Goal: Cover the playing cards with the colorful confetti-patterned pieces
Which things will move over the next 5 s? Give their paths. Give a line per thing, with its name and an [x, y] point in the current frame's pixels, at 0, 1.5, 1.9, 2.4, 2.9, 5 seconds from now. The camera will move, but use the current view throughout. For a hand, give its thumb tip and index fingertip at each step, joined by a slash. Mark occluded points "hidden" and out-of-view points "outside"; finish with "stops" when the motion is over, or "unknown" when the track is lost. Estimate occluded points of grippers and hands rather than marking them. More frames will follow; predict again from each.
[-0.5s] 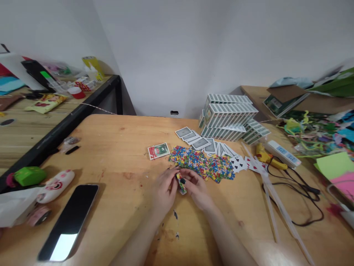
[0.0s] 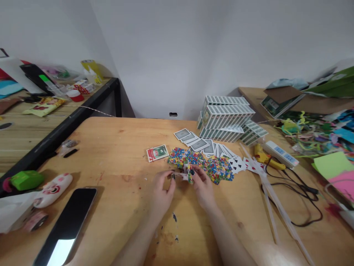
folded confetti-patterned cards: [184, 174] [189, 182] [185, 180] [183, 179] [183, 180] [184, 175]
left hand: [171, 180]/[172, 173] [183, 198]/[185, 193] [182, 190]/[182, 172] [180, 189]/[180, 172] [179, 189]/[179, 172] [176, 181]/[176, 167]
right hand: [192, 173]/[192, 166] [198, 170]/[194, 165] [191, 176]/[188, 169] [190, 177]/[186, 169] [187, 179]/[184, 170] unknown

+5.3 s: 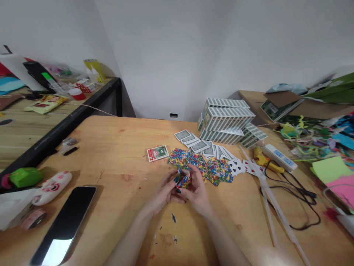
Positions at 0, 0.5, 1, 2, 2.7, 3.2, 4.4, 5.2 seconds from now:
folded confetti-patterned cards: [183, 179] [184, 178] [186, 180] [180, 177] [182, 179] [178, 175] [182, 187] [182, 187]
left hand: [177, 180]/[180, 171] [185, 190]/[181, 169] [184, 192]/[183, 171] [177, 184]/[175, 167] [178, 186]/[180, 169] [175, 182]/[174, 165] [177, 181]/[177, 188] [177, 182]/[177, 191]
right hand: [180, 190]/[188, 166] [189, 182]/[191, 164] [190, 188]/[191, 166] [184, 179]/[180, 178] [187, 178]/[184, 175] [184, 181]/[182, 172] [185, 179]/[184, 188] [189, 180]/[183, 180]

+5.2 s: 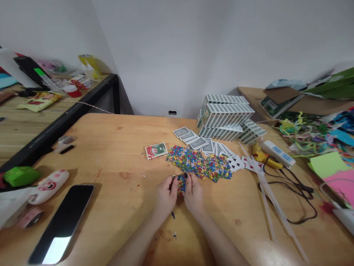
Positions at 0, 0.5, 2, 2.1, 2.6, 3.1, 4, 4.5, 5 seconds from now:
folded confetti-patterned cards: [181, 184] [183, 183] [172, 178] [169, 181] stops
red and green card box: [156, 150] [156, 150] [156, 150] [156, 150] [160, 141] [171, 136] stops
confetti-backed clubs card: hidden hidden hidden hidden hidden hidden [175, 156] [172, 158] [168, 166]
left hand: [175, 179]/[176, 188] [179, 181]/[176, 193] [163, 173]/[161, 174] [159, 170]/[157, 165] [157, 147]/[162, 136] [168, 145]/[176, 136] [168, 162]/[179, 158] [166, 171]/[174, 165] [166, 168]/[167, 170]
right hand: [188, 177]/[182, 177] [188, 173]/[185, 180] [189, 172]/[184, 181] [188, 172]/[184, 181] [186, 170]/[182, 179] [186, 169]/[182, 178] [189, 169]/[183, 177] [181, 173]/[180, 173] [176, 177]/[178, 178]

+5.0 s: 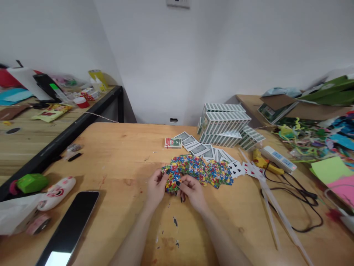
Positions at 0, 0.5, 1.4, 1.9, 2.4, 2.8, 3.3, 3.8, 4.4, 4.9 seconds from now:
confetti-backed clubs card: [170, 172] [167, 169] [163, 166] [161, 167] [171, 169] [171, 167] [175, 168] [179, 176] [176, 176] [177, 178]
confetti-backed red-suit card: hidden [182, 164] [184, 169] [188, 167] [179, 175] [178, 175] [178, 180] [184, 182] [186, 174] [185, 175]
left hand: [169, 174]/[169, 176] [164, 170]/[165, 169] [161, 169]/[162, 169] [160, 168]/[158, 166] [167, 172]/[163, 172] [164, 171]/[162, 167] [165, 173]/[170, 172] [171, 178]/[173, 172] [173, 175]/[170, 172] [172, 175]/[168, 176]
right hand: [179, 183]/[181, 184] [186, 178]/[183, 166] [190, 179]/[183, 176] [198, 175]/[195, 171] [185, 176]/[184, 172] [184, 177]/[181, 174] [183, 178]/[181, 173] [188, 175]/[185, 173] [183, 176]/[181, 175] [182, 179]/[181, 174]

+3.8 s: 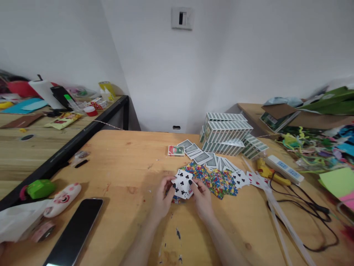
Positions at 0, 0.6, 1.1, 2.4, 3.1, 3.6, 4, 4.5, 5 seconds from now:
confetti-backed red-suit card: [188, 191] [189, 182] [189, 184] [188, 184] [189, 183] [191, 183] [190, 184] [189, 185] [189, 187]
left hand: [174, 187]/[176, 180] [176, 184]/[173, 180] [175, 184]/[171, 185] [173, 180]/[173, 181] [171, 179]/[173, 180] [173, 187]/[176, 182] [178, 190]/[180, 184] [177, 188]/[177, 185] [177, 187]/[175, 188]
right hand: [191, 183]/[188, 181] [187, 185]/[184, 183] [186, 187]/[184, 183] [185, 188]/[183, 181] [186, 187]/[183, 182] [188, 187]/[186, 181] [186, 188]/[184, 181] [186, 189]/[183, 184] [184, 191]/[183, 189]

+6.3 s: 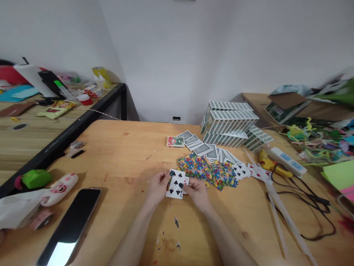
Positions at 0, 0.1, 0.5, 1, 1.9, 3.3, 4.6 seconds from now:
confetti-backed clubs card: [176, 184] [177, 184] [178, 181] [181, 179] [183, 179] [180, 193] [181, 191]
confetti-backed red-suit card: [186, 182] [186, 182] [187, 180] [190, 178] [192, 177] [176, 201] [183, 197]
left hand: [173, 173]/[170, 181] [173, 174]/[171, 180] [172, 172]/[172, 178] [175, 174]/[174, 179] [179, 178]/[178, 190] [177, 179]/[177, 182] [178, 184]/[183, 184]
right hand: [180, 186]/[178, 185] [181, 186]/[177, 184] [183, 183]/[179, 179] [184, 181]/[183, 178] [187, 181]/[186, 178] [181, 183]/[181, 186] [187, 180]/[186, 180]

